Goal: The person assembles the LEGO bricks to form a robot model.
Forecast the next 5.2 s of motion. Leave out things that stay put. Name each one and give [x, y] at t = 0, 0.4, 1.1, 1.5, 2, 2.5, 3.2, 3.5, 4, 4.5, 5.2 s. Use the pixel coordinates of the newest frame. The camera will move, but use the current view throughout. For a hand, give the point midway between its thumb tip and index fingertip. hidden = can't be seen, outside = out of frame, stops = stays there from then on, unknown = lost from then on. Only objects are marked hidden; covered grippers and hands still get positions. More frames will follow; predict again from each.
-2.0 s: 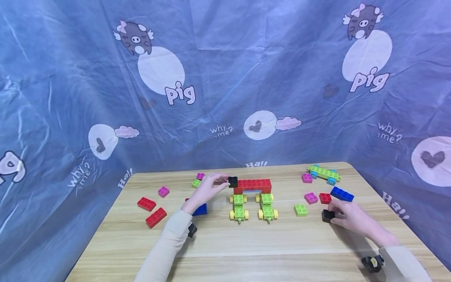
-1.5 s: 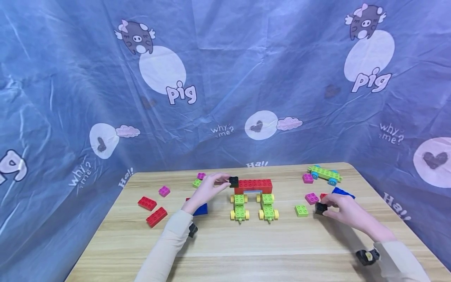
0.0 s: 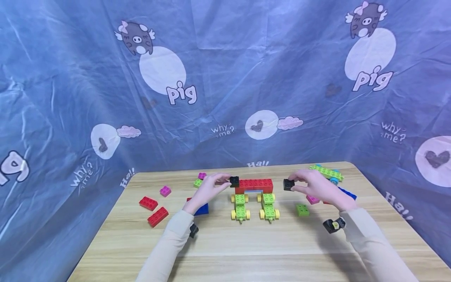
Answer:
black square brick: [289, 185] [281, 181] [273, 179] stops
right hand: [296, 186] [288, 182] [279, 181] stops

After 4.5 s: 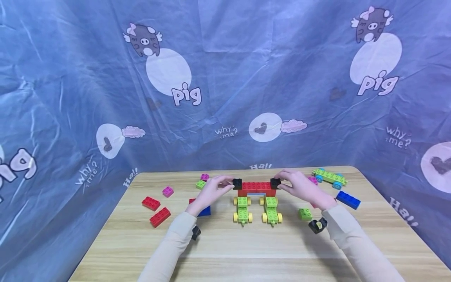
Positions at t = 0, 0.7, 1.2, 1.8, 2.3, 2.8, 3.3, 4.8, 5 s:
lime green square brick: [201, 184] [201, 184] [201, 184] [201, 184] [201, 184] [202, 184] [201, 184] [234, 170] [241, 171]
left hand: [239, 184] [239, 184] [234, 184] [209, 177] [203, 185] [205, 187] [203, 186] [233, 173] [241, 174]

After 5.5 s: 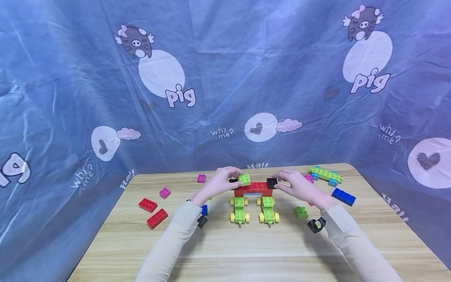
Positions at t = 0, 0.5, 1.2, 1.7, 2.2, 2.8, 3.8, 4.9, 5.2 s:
right hand: [278, 183] [280, 184] [281, 185] [281, 185] [280, 184] [280, 184] [289, 184] [311, 214] [311, 215]

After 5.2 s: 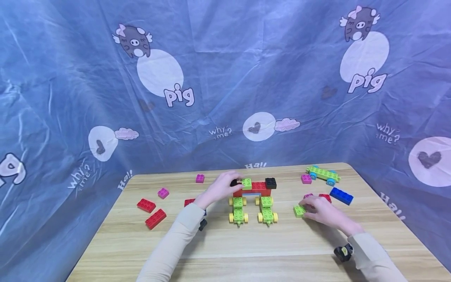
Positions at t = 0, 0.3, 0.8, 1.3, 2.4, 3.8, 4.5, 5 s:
lime green square brick: [300, 211] [299, 210] [299, 199] [296, 187] [267, 178] [255, 183] stops
right hand: [307, 213] [307, 212] [308, 201] [304, 189] [273, 180] [261, 184] stops

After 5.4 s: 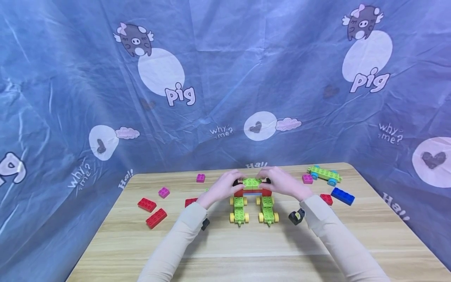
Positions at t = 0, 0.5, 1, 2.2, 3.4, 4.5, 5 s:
left hand: [251, 183] [251, 183] [251, 183] [251, 184] [218, 190] [199, 212] [200, 217]

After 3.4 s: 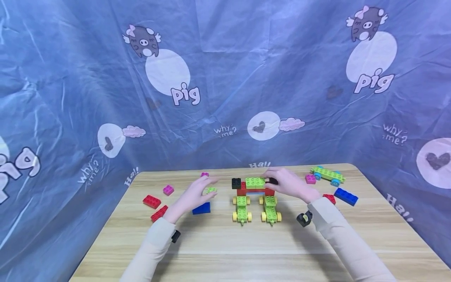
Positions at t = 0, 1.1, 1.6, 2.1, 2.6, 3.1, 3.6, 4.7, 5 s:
blue rectangular brick: [202, 208] [202, 208] [202, 208] [203, 211] [203, 212] [203, 212] [202, 202] [231, 177] [240, 176]
left hand: [222, 188] [203, 210] [204, 214] [203, 213] [203, 216] [202, 214] [201, 204] [229, 178] [238, 178]

